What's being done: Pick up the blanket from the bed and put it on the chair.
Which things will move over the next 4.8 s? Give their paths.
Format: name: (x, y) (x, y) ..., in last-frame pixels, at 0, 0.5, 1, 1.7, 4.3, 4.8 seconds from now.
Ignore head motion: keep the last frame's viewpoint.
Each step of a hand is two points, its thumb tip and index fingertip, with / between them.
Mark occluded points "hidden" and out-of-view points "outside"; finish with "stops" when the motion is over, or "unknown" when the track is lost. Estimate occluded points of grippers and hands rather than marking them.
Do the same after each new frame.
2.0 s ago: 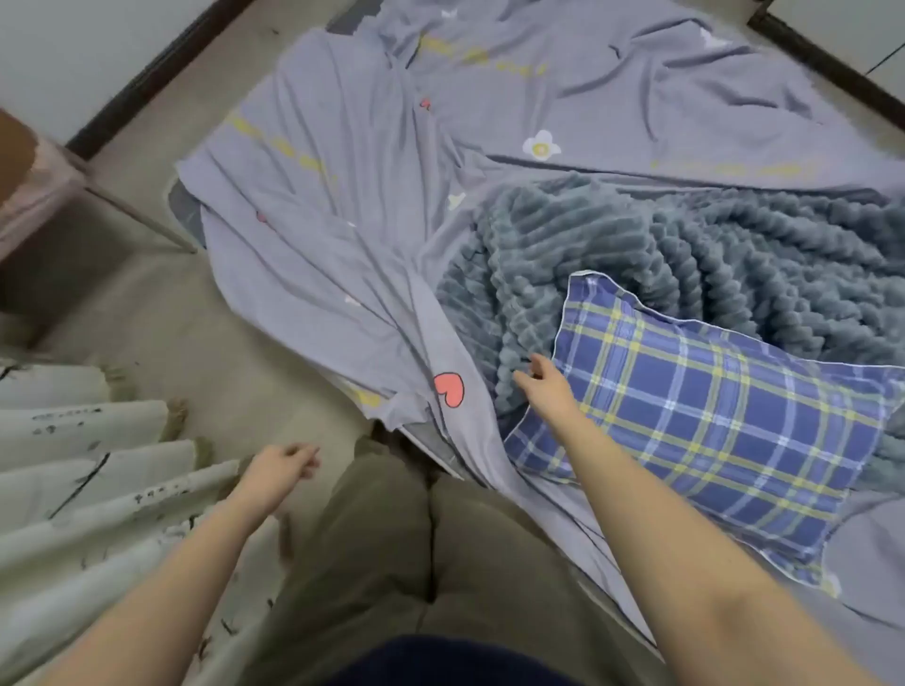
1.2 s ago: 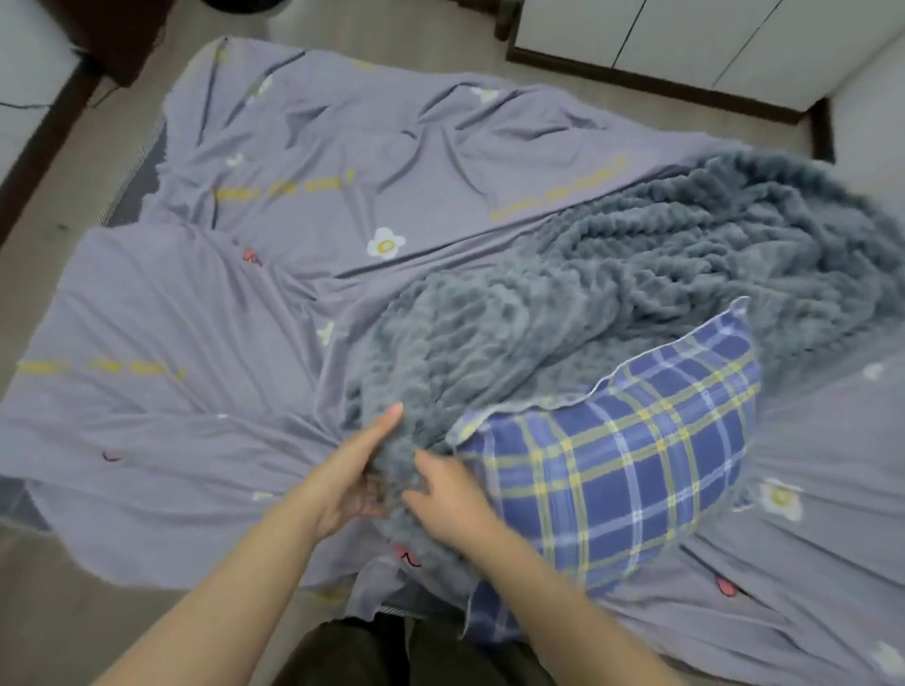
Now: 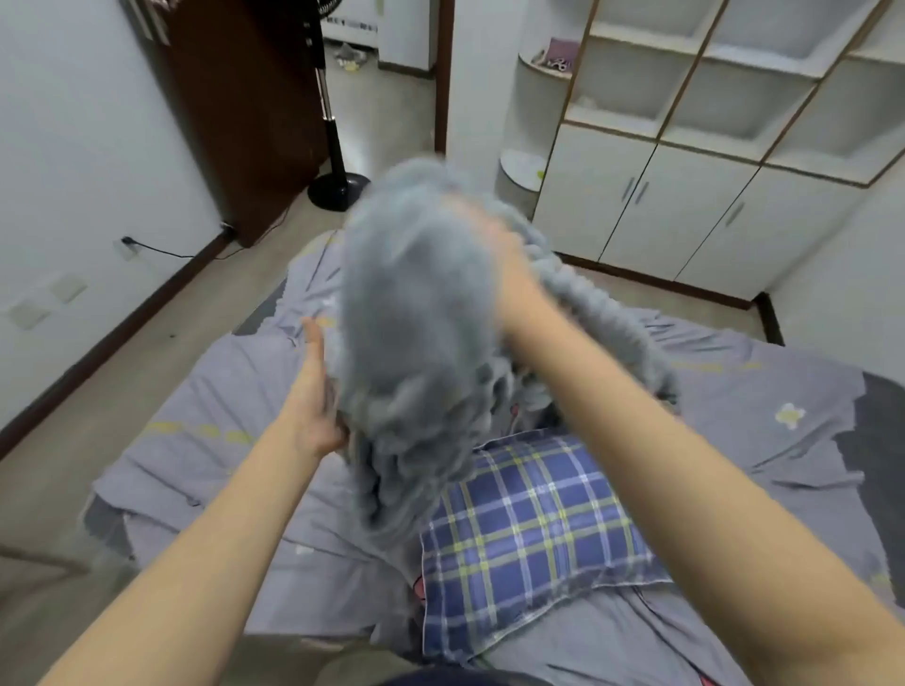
gray ribbed plush blanket: hidden (361, 479) (350, 483) (316, 528) outside outside

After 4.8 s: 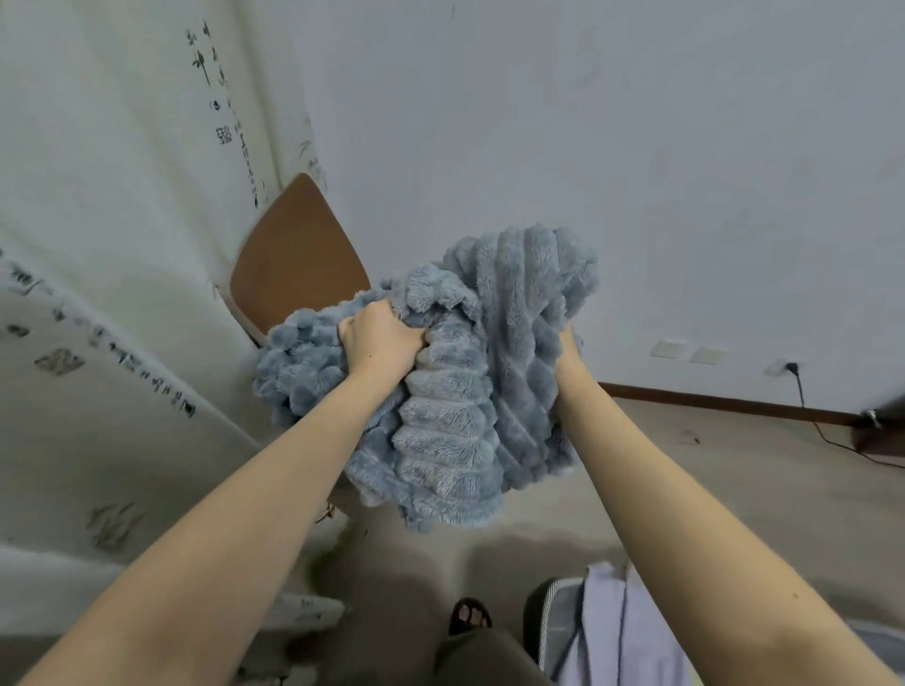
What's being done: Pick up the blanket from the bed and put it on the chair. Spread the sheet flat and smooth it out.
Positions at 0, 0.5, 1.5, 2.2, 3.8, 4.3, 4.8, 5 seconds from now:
gray ribbed plush blanket: (441, 368) (419, 283) (440, 287) (463, 349) hidden hidden hidden hidden
left hand: (418, 319)/(406, 335) (416, 269)/(390, 254) (461, 345)/(465, 329) (502, 505)/(503, 509) outside outside unknown
right hand: (525, 304)/(529, 318) (481, 275)/(478, 272) (496, 373)/(508, 369) outside outside unknown

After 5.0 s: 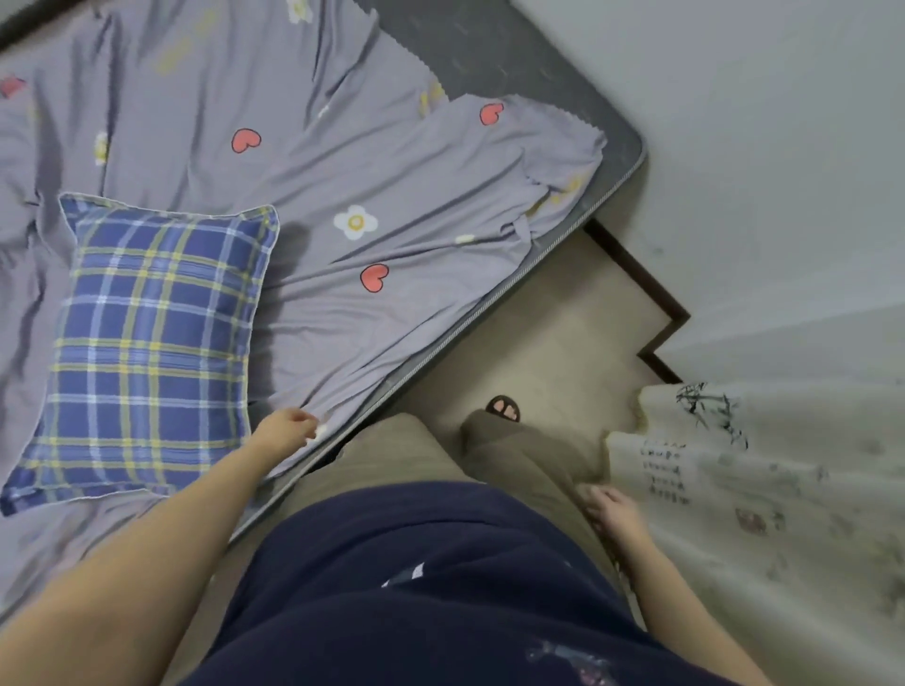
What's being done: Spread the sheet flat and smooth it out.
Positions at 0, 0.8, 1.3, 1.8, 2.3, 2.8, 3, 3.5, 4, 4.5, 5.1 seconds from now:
lilac patterned bed sheet: (226, 156) (226, 156) (348, 214) (384, 239) (381, 240) (399, 243) (383, 253) (359, 252) (372, 237) (413, 198) (416, 190)
left hand: (310, 425)/(316, 433) (412, 282)/(418, 286) (499, 259)/(488, 264) (490, 274)/(489, 268) (487, 258)/(487, 257) (533, 292)/(527, 307) (514, 243)/(511, 251) (470, 167)/(474, 175) (527, 128)/(523, 133) (602, 79)/(592, 70) (532, 186)/(509, 183)
right hand: (588, 489)/(580, 492) (570, 197)/(567, 198) (579, 144)/(587, 132) (599, 93)/(606, 90) (601, 73)/(593, 73) (590, 135)/(590, 136) (506, 124)/(504, 121) (474, 156)/(465, 156) (464, 89)/(463, 83) outside (593, 103)/(587, 103)

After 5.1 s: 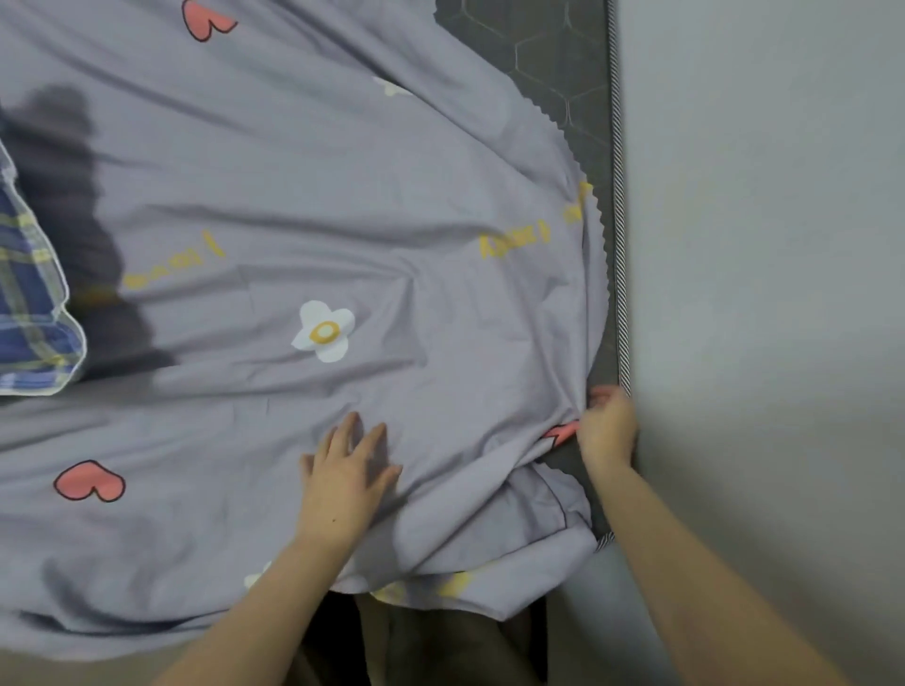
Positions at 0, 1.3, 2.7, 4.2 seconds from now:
lilac patterned bed sheet: (304, 297) (295, 341) (318, 331) (288, 352)
left hand: (394, 465)/(378, 424) (282, 577)/(294, 532) (364, 534)/(381, 475) (149, 605)/(105, 601)
right hand: (595, 409)/(593, 397) (590, 433)/(616, 429) (610, 546)/(617, 530) (622, 507)/(628, 490)

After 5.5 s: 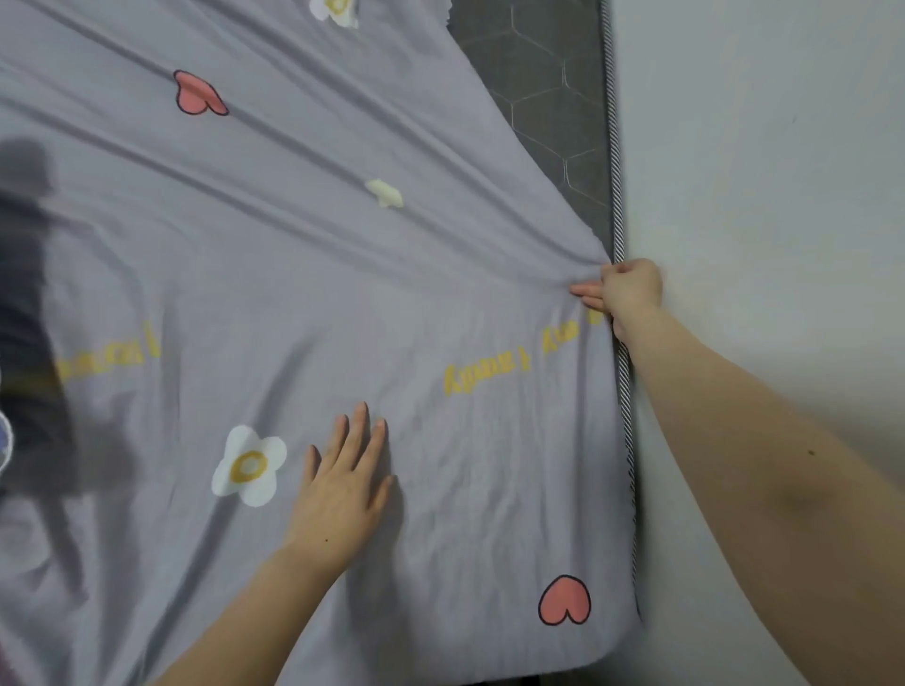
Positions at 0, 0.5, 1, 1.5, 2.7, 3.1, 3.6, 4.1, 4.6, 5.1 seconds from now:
blue plaid pillow: (4, 441) (4, 441) (4, 441) (4, 441) (4, 441) (4, 441) outside (369, 243) (482, 442) (418, 437)
lilac patterned bed sheet: (290, 332) (306, 342) (303, 345) (309, 347) (275, 393) (258, 415) (137, 274) (137, 274) (137, 274) (148, 308)
left hand: (387, 471)/(377, 415) (386, 460)/(385, 405) (230, 524)/(210, 473) outside outside outside outside outside outside outside
right hand: (611, 270)/(610, 272) (535, 331)/(545, 287) (521, 551)/(532, 502) (329, 622)/(299, 569) outside outside outside (188, 459)/(181, 472) (325, 527)/(321, 498) outside

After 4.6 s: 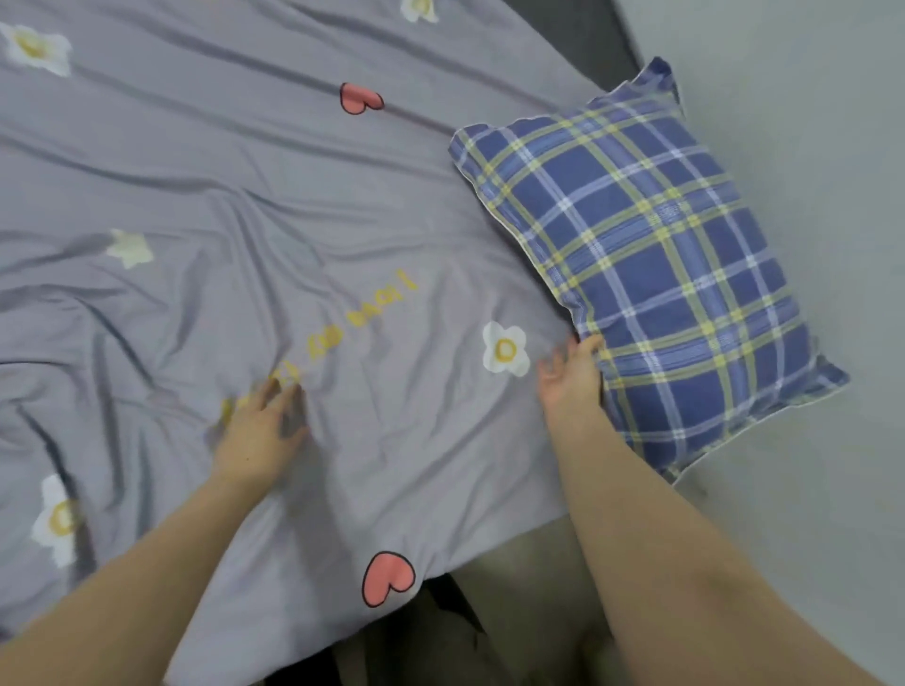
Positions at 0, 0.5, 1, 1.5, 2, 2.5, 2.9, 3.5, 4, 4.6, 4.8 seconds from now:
blue plaid pillow: (665, 269) (631, 273) (631, 273) (631, 273) hidden hidden hidden hidden hidden hidden hidden
lilac patterned bed sheet: (283, 283) (287, 312) (232, 341) (152, 377) (20, 430) outside outside outside outside outside outside
left hand: (305, 433)/(290, 388) (136, 415)/(84, 437) (66, 520)/outside outside outside outside outside outside outside outside unknown
right hand: (596, 349)/(588, 330) (330, 462)/(319, 406) (226, 591)/(209, 532) outside outside outside outside outside outside outside outside

